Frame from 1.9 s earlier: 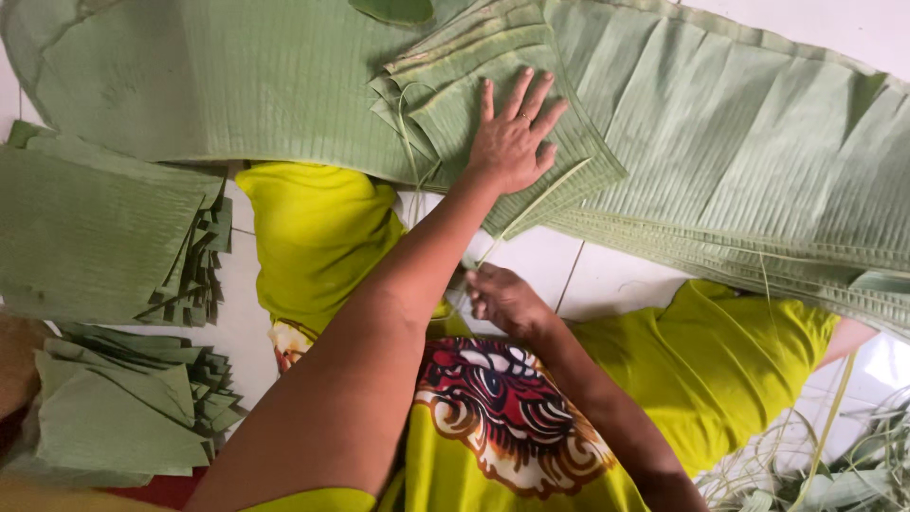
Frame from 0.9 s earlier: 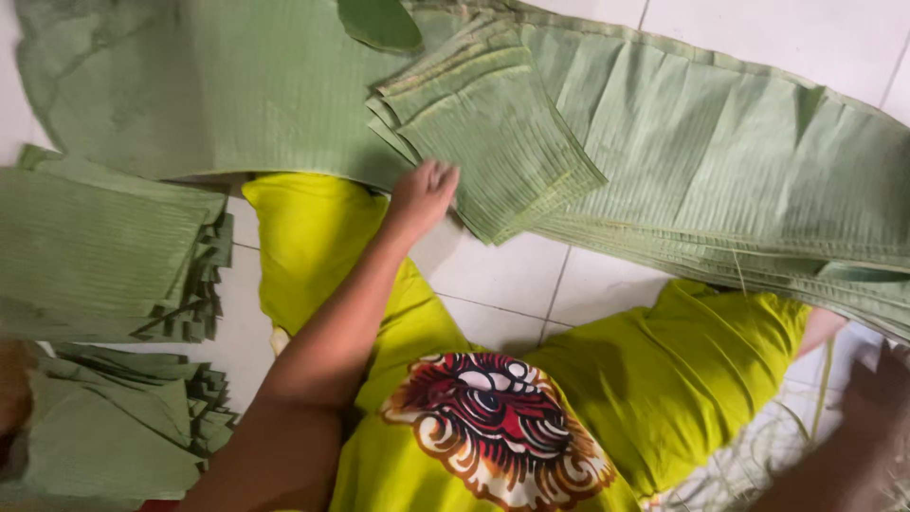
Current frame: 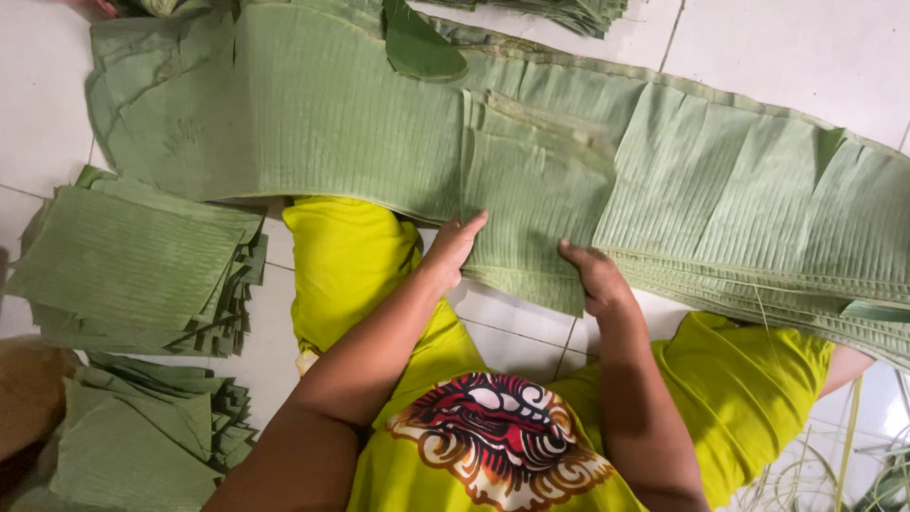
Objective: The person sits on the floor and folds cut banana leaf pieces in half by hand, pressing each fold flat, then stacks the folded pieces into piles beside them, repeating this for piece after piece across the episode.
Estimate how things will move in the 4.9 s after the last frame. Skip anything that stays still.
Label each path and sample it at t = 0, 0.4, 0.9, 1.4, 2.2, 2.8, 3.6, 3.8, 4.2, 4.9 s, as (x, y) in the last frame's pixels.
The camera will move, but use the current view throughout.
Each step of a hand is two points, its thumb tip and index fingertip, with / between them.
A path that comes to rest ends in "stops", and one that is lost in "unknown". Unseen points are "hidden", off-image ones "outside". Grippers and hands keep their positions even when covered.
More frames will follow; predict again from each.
stack of cut banana leaf pieces: (535, 199) (595, 169) (568, 189) (713, 119) outside outside hidden hidden hidden hidden
long banana leaf: (647, 171) (647, 171) (647, 171) (647, 171) (647, 171) (647, 171) (647, 171) (647, 171) (647, 171) (620, 131)
left hand: (484, 217)/(479, 214) (507, 221)/(503, 206) (502, 194)/(501, 192) (566, 237)/(571, 216) (545, 223)/(546, 203) (526, 237)/(533, 211) (520, 244)/(529, 211) (517, 229)/(520, 215) (511, 226)/(516, 218) (509, 232)/(525, 196)
right hand: (566, 241)/(555, 249) (584, 252)/(590, 237) (596, 250)/(595, 243) (656, 247)/(662, 236) outside (455, 87)/(455, 42) unknown

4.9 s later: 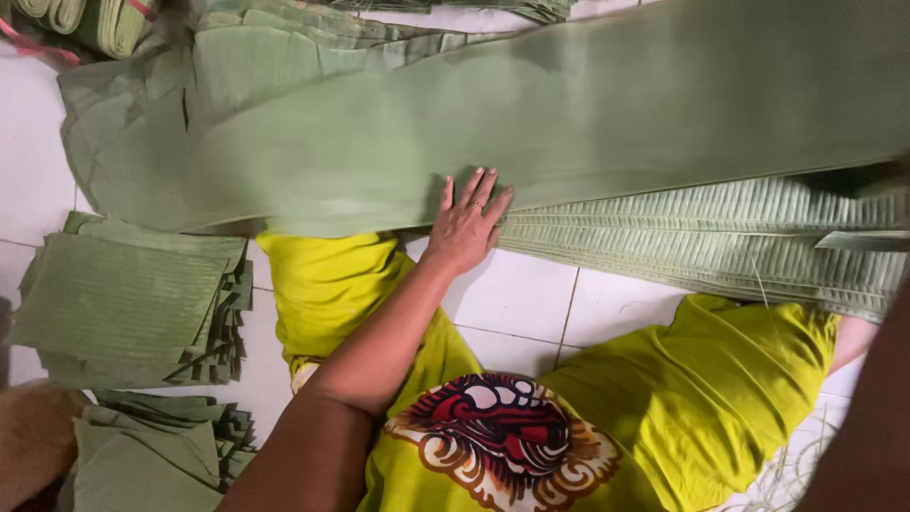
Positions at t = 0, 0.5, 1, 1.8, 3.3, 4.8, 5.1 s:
long banana leaf: (597, 114) (693, 111) (675, 110) (708, 123) (651, 102) (684, 101) (666, 103)
stack of torn banana leaf pieces: hidden hidden hidden (509, 178) (451, 168) stops
left hand: (496, 230)/(507, 191) (515, 221)/(512, 213) (536, 204)/(549, 185) (540, 193)/(543, 150) (534, 217)/(550, 200) (517, 186)/(523, 147) (532, 216)/(548, 193)
right hand: (851, 139)/(860, 133) (637, 207)/(620, 211) (582, 217)/(577, 223) (728, 287)/(715, 286) (613, 218)/(601, 222) (657, 357)/(656, 337) (624, 217)/(621, 215)

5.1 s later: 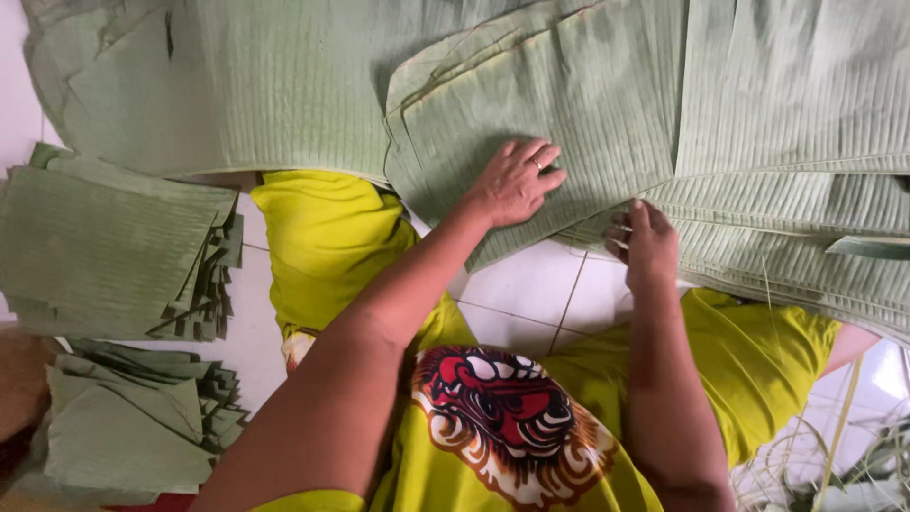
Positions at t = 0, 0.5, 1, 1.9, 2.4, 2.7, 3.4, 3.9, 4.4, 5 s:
long banana leaf: (725, 92) (735, 90) (735, 101) (711, 110) (714, 108) (699, 115) (725, 114) (719, 118) (751, 113) (743, 124)
stack of torn banana leaf pieces: (469, 142) (471, 143) (457, 151) (457, 151) (460, 154) (437, 159) (437, 159) (437, 159) (473, 144) (471, 153)
rectangular banana leaf piece: hidden hidden hidden hidden (451, 156) (486, 159) (92, 148) (100, 232) stops
left hand: (542, 194)/(561, 172) (547, 200)/(562, 175) (528, 119)/(539, 112) (251, 35)/(241, 23) (439, 152)/(438, 147) (480, 136)/(492, 143) outside/(9, 143) (354, 112)/(313, 59) (518, 164)/(534, 127) (538, 172)/(540, 120)
right hand: (636, 205)/(631, 203) (602, 201)/(598, 210) (588, 268)/(598, 277) (553, 248)/(552, 251) (571, 246)/(556, 251) (522, 271)/(513, 286) (587, 262)/(569, 267) (507, 270)/(511, 285) (514, 304)/(515, 308) (575, 230)/(563, 243)

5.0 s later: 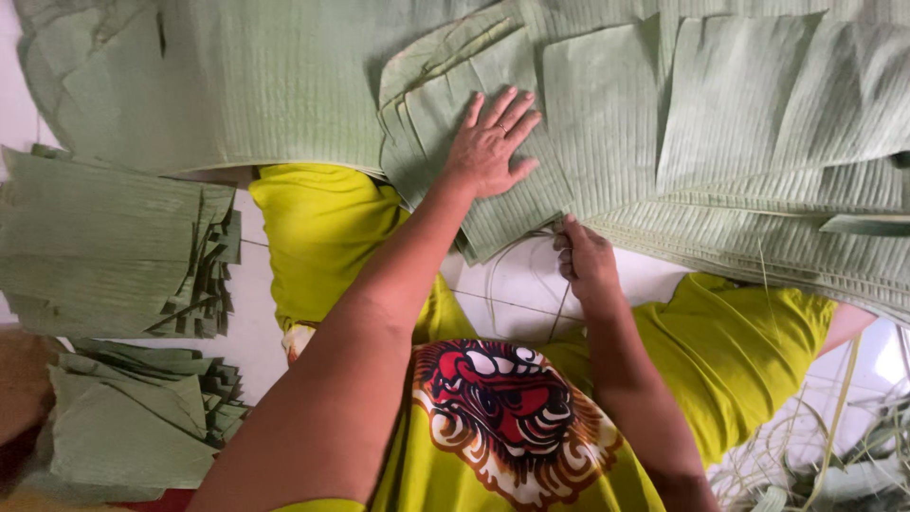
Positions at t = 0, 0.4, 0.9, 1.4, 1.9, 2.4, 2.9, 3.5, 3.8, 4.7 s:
long banana leaf: (739, 107) (748, 111) (716, 108) (698, 123) (670, 130) (670, 130) (630, 154) hidden hidden hidden
thin curled leaf strips: hidden hidden hidden hidden hidden (521, 264) (524, 284) stops
left hand: (536, 161)/(537, 109) (507, 72)/(509, 34) (537, 155)/(545, 115) (535, 182)/(538, 129) (527, 98)/(505, 48) (534, 156)/(542, 114) (540, 159)/(547, 110) (543, 138)/(551, 93) (531, 158)/(540, 116) (549, 165)/(561, 130)
right hand: (574, 219)/(563, 232) (582, 260)/(578, 279) (532, 287)/(529, 287) (592, 237)/(573, 248) (517, 266)/(511, 282) (535, 291)/(534, 286) (587, 242)/(571, 250) (505, 271)/(509, 282) (523, 310)/(525, 310) (578, 119)/(578, 118)

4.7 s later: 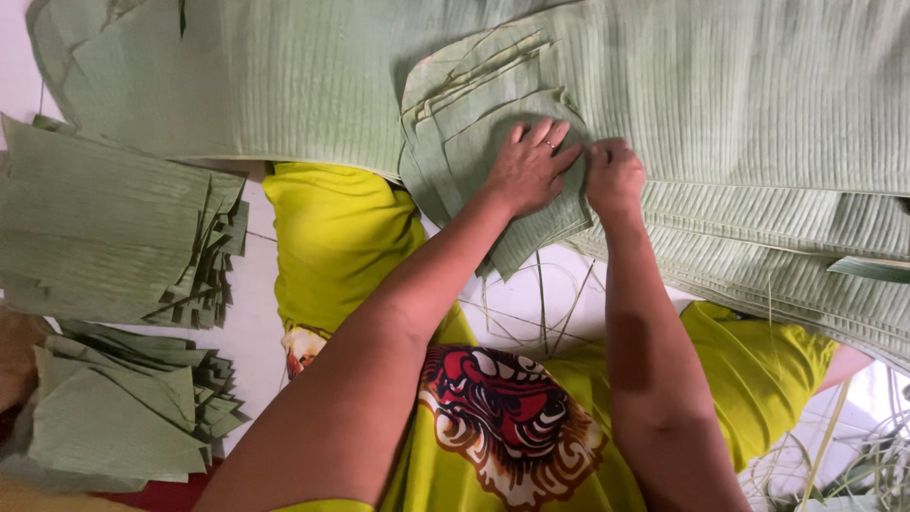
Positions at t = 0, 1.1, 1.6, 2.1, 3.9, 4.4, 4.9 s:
stack of torn banana leaf pieces: (498, 156) (514, 184) (583, 201) (545, 185) hidden outside hidden
thin curled leaf strips: (537, 306) (537, 306) (537, 306) (537, 306) (537, 306) (543, 253) (544, 276)
left hand: (561, 180)/(577, 146) (480, 205)/(478, 199) (522, 198)/(534, 160) (498, 190)/(499, 190) unknown
right hand: (595, 137)/(596, 137) (559, 173)/(584, 168) (601, 219)/(605, 190) (578, 219)/(575, 208) (541, 311)/(584, 276) (545, 296)/(553, 273) (573, 297)/(567, 296)

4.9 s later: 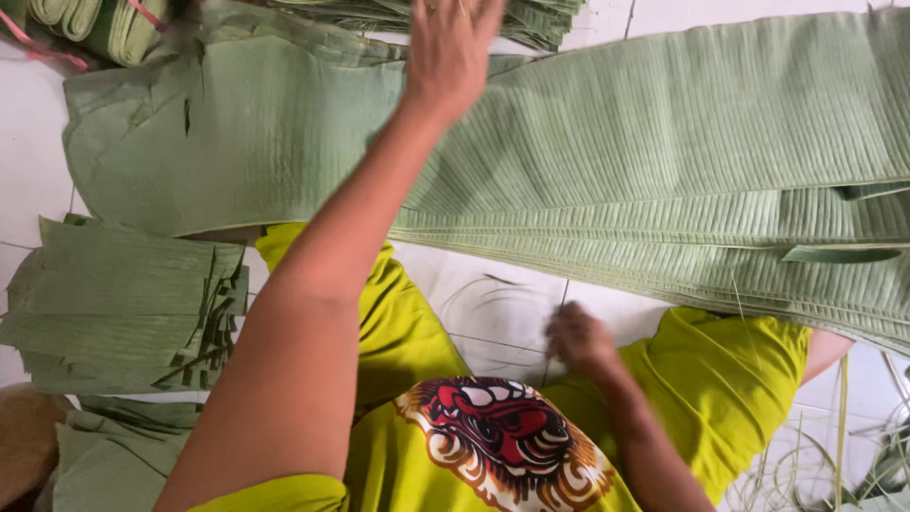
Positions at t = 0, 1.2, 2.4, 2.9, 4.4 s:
long banana leaf: (675, 114) (615, 110) (657, 168) (649, 170) (733, 170)
rounded banana leaf tip piece: hidden hidden (305, 159) (120, 459) (130, 483)
right hand: (563, 323)/(559, 323) (551, 172)/(545, 190) (604, 264)/(595, 271) (619, 257)/(591, 265) (639, 303)/(631, 308)

